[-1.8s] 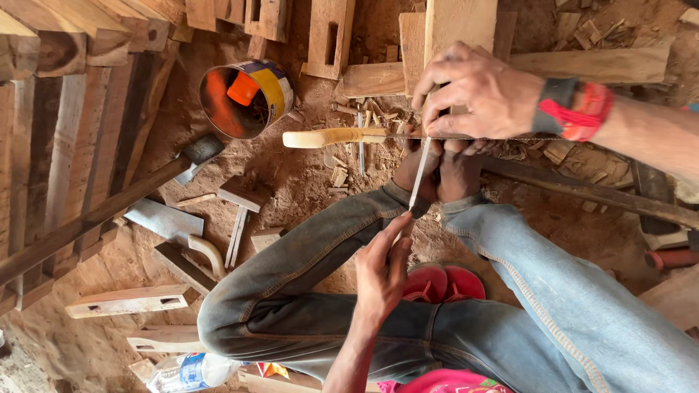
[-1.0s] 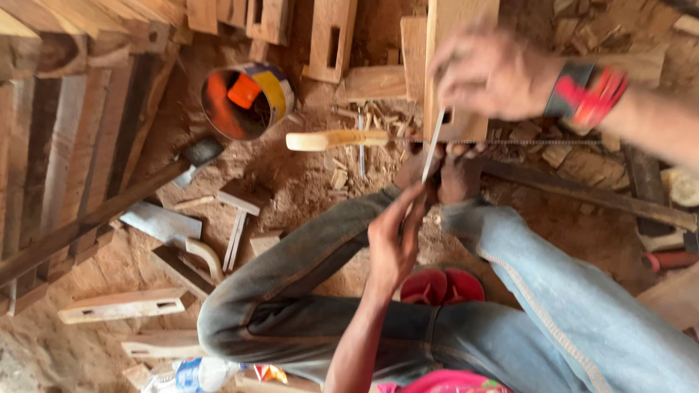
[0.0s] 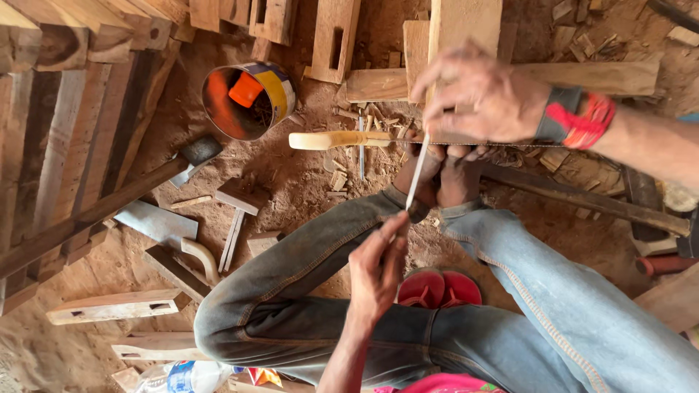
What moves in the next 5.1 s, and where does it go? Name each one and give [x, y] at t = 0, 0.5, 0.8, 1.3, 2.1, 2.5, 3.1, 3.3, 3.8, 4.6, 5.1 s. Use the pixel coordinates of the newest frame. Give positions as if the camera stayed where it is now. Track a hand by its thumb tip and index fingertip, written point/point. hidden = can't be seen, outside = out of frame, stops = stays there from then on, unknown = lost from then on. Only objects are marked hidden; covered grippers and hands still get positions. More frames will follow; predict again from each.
slim metal file: [414, 187] [417, 174] [422, 168] [416, 182] [430, 138] [410, 187] [384, 176] [343, 208] [364, 200] [402, 185] [418, 190]
left hand: [404, 232]/[405, 207] [406, 221]/[407, 196] [411, 214]/[412, 190] [405, 228]/[406, 204] [417, 189]/[416, 164] [398, 234]/[399, 212] [382, 229]/[378, 204] [353, 256]/[348, 233] [371, 249]/[365, 227] [401, 243]/[397, 211] [407, 247]/[405, 216]
right hand: [441, 127]/[444, 125] [444, 110]/[448, 108] [442, 113]/[446, 110] [437, 128]/[436, 123] [451, 75]/[455, 72] [431, 133]/[432, 130] [465, 98]/[458, 75] [509, 139]/[510, 113] [504, 139]/[506, 134] [477, 146]/[474, 139] [483, 147]/[479, 139]

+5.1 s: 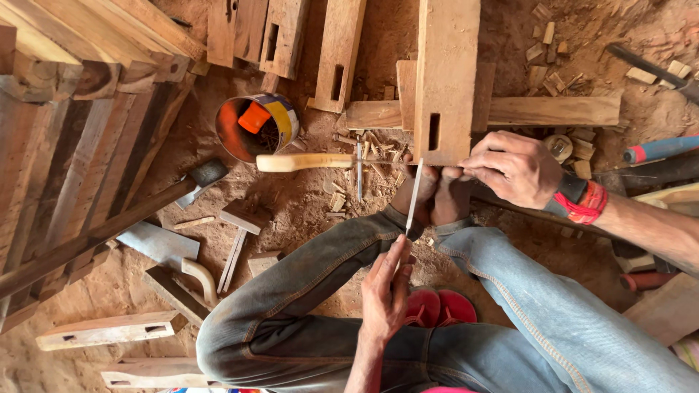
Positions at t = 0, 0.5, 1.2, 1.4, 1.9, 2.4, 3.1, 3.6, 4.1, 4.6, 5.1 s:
slim metal file: [412, 211] [413, 207] [414, 207] [418, 210] [413, 213] [420, 211] [428, 191] [422, 216] [423, 219] [423, 213] [430, 197]
left hand: [403, 265]/[401, 235] [405, 265]/[404, 234] [406, 263]/[404, 233] [409, 263]/[407, 234] [401, 267]/[401, 240] [408, 256]/[409, 230] [415, 239]/[415, 212] [410, 261]/[411, 232] [408, 269]/[410, 239] [414, 260]/[413, 233] [417, 247]/[419, 217]
right hand: [471, 171]/[466, 164] [473, 173]/[470, 168] [471, 173]/[468, 167] [470, 162]/[470, 158] [429, 165]/[428, 163] [436, 159]/[439, 157] [443, 137]/[448, 137] [438, 165]/[443, 163] [438, 170]/[442, 172] [442, 158]/[444, 159] [450, 140]/[453, 139]

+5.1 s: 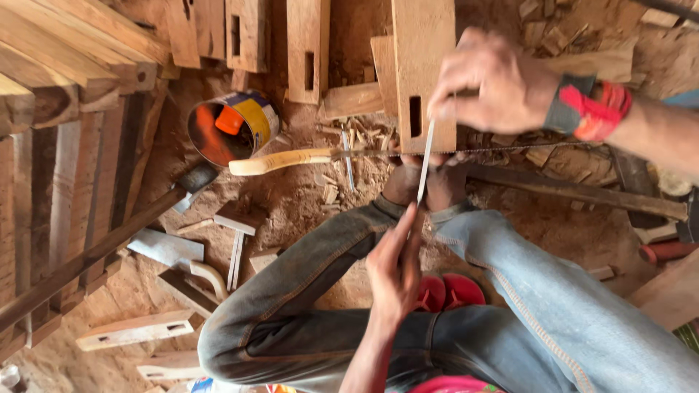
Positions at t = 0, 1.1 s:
slim metal file: [423, 181] [431, 159]
left hand: [413, 235]/[412, 205] [421, 219]/[419, 191]
right hand: [440, 117]/[445, 115] [441, 99]/[446, 94]

